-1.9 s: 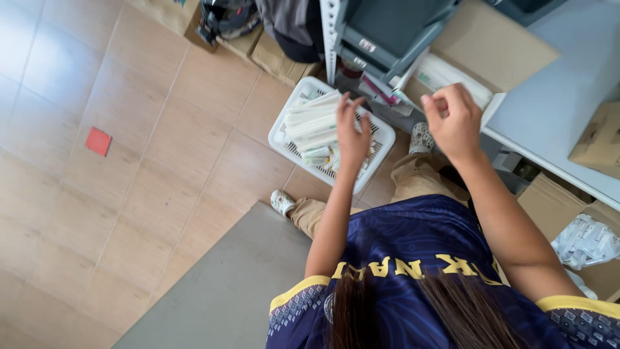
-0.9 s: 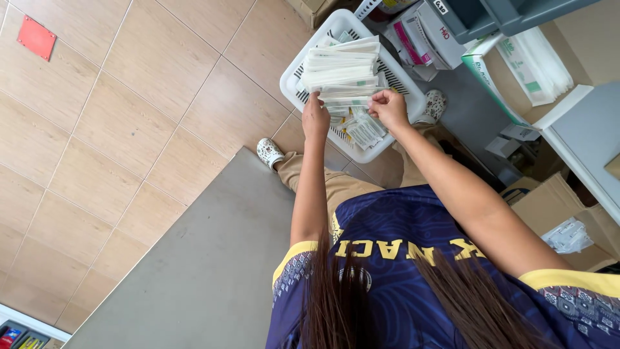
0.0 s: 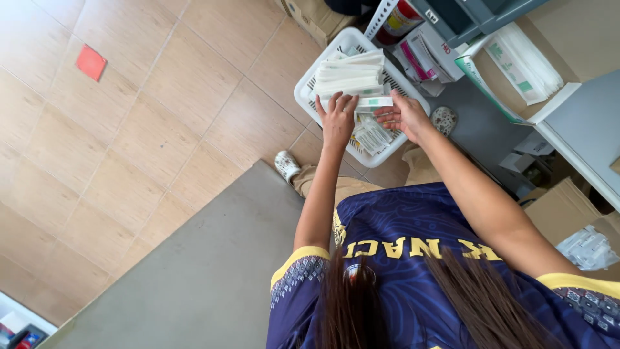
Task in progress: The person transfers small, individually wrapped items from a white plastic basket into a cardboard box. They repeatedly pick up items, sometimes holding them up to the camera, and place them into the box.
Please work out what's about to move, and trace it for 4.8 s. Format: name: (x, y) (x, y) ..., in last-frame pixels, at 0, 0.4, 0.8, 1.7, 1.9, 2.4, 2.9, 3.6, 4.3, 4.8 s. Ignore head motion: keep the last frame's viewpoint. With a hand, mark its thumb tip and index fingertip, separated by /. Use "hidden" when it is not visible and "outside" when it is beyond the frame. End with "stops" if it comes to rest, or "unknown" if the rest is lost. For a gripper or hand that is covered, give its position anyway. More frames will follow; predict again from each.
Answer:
long white packet with green label: (370, 102) (435, 107) (518, 155) (619, 159) (582, 144) (538, 111) hidden hidden hidden hidden
long white packet with green label: hidden hidden hidden hidden hidden hidden hidden (383, 111) (374, 114) (383, 125)
left hand: (349, 109)/(355, 94) (407, 118)/(409, 91) (497, 122)/(494, 102) (534, 163)/(533, 133) (517, 155)/(518, 129) (525, 145)/(513, 118) (478, 144)/(468, 129) (346, 130)/(343, 124) (356, 119)/(345, 99) (360, 119)/(356, 116)
right hand: (389, 97)/(381, 101) (454, 112)/(449, 110) (554, 191)/(547, 184) (619, 186)/(618, 184) (591, 168)/(587, 165) (546, 133)/(550, 128) (537, 151)/(551, 153) (404, 118)/(416, 97) (397, 120)/(399, 120) (410, 138)/(412, 122)

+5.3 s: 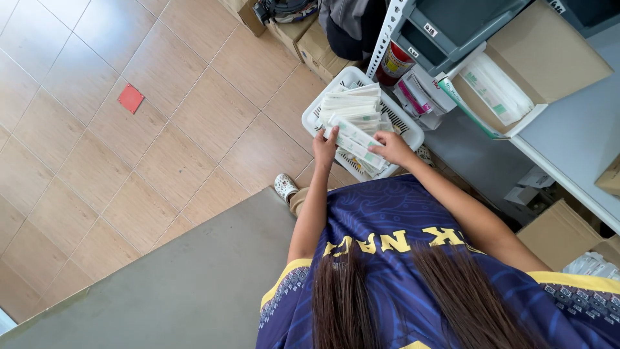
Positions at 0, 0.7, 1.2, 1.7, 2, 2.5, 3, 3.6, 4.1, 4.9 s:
long white packet with green label: (356, 136) (474, 86) (508, 87) hidden hidden hidden hidden hidden hidden hidden
long white packet with green label: hidden hidden hidden hidden hidden (344, 141) (381, 118) (520, 123) (515, 118) hidden
left hand: (337, 126)/(335, 130) (458, 100)/(463, 83) (482, 110)/(493, 87) (347, 126)/(343, 115) (338, 138)/(336, 127) (335, 130)/(336, 124) (364, 102)/(369, 97) (488, 140)/(502, 116) (484, 148)/(501, 123) (308, 153)/(309, 145)
right hand: (369, 149)/(371, 146) (479, 121)/(480, 118) (521, 115)/(520, 117) (396, 109)/(406, 113) (355, 143)/(355, 142) (353, 146)/(352, 145) (382, 122)/(384, 118) (533, 143)/(532, 139) (520, 136)/(522, 134) (331, 152)/(329, 146)

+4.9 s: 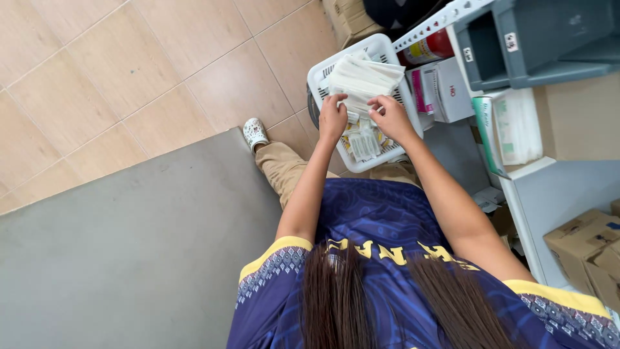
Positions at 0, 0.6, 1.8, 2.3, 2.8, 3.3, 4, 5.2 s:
long white packet with green label: hidden (349, 99) (376, 59) (431, 52) (533, 135) (536, 140) (513, 107) hidden
left hand: (341, 104)/(345, 96) (323, 94)/(316, 76) (384, 46)/(401, 39) (425, 71)/(432, 53) (497, 112)/(520, 112) (494, 121)/(512, 114) (479, 124)/(498, 118) (332, 109)/(333, 99)
right hand: (370, 111)/(369, 104) (365, 110)/(375, 101) (425, 68)/(426, 56) (427, 96)/(422, 92) (544, 149)/(574, 135) (531, 172)/(532, 171) (518, 130)/(524, 127) (364, 121)/(371, 102)

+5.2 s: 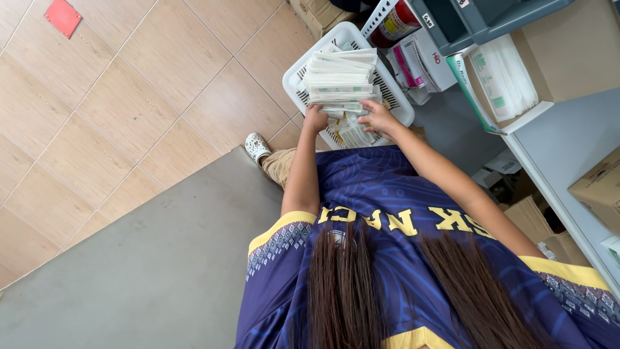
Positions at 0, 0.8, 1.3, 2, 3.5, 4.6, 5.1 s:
long white packet with green label: (341, 107) (333, 106) (365, 109) (509, 110) (503, 75) hidden hidden
long white packet with green label: hidden hidden hidden hidden hidden (324, 110) (340, 96)
left hand: (326, 113)/(324, 102) (334, 118)/(340, 110) (368, 105)/(362, 108) (490, 132)/(507, 110) (492, 102)/(509, 86) (315, 118)/(315, 109) (335, 104)/(339, 88)
right hand: (360, 120)/(363, 98) (358, 120)/(354, 116) (383, 112)/(380, 99) (528, 114)/(535, 105) (517, 97)/(523, 99) (345, 130)/(338, 126) (352, 103)/(345, 104)

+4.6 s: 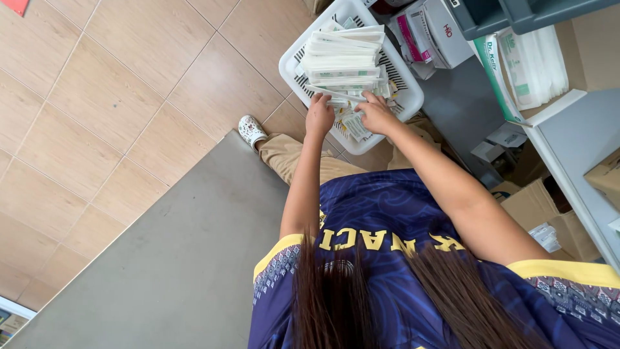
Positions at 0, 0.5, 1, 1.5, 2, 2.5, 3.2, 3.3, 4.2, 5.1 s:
small open cardboard box with green and white sides: (529, 70) (529, 70) (529, 70) (529, 70) (529, 70) (529, 70) (550, 54) (548, 54) (576, 63) (576, 63)
long white packet with green label: (339, 95) (363, 94) (507, 140) (578, 143) (572, 90) (561, 57) hidden hidden hidden hidden
left hand: (329, 105)/(329, 94) (356, 100)/(361, 82) (505, 158)/(493, 154) (574, 118)/(576, 94) (524, 97)/(543, 79) (514, 98)/(539, 93) (516, 103)/(533, 95) (516, 99)/(528, 94) (346, 92)/(336, 78) (359, 95)/(359, 74)
right hand: (364, 117)/(356, 113) (379, 106)/(370, 106) (537, 141)/(554, 126) (604, 180)/(604, 176) (571, 114)/(565, 121) (555, 77)/(562, 76) (568, 74)/(574, 67) (568, 74)/(575, 65) (409, 97)/(413, 85) (407, 86)/(410, 82)

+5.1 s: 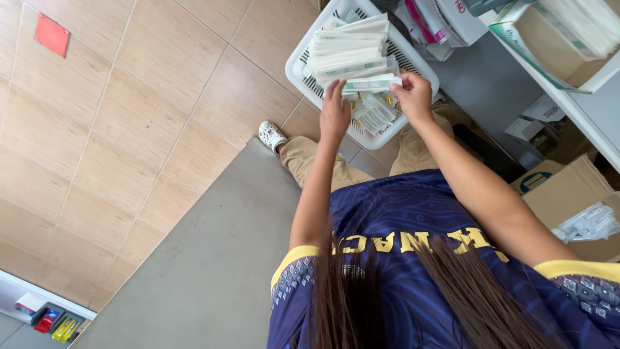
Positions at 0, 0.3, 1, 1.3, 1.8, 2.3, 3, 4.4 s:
long white packet with green label: (370, 84) (379, 93) (377, 117) (406, 80) (533, 97) (567, 36) hidden hidden
left hand: (344, 99)/(342, 79) (374, 104)/(374, 87) (371, 117)/(367, 119) (402, 88)/(399, 89) (494, 61)/(492, 63) (526, 64)/(537, 51) (426, 67)/(440, 56) (340, 105)/(337, 103)
right hand: (391, 85)/(394, 80) (400, 84)/(400, 82) (381, 104)/(380, 101) (426, 100)/(423, 91) (548, 122)/(552, 114) (585, 57)/(582, 54) (551, 58)/(571, 71) (347, 103)/(350, 102)

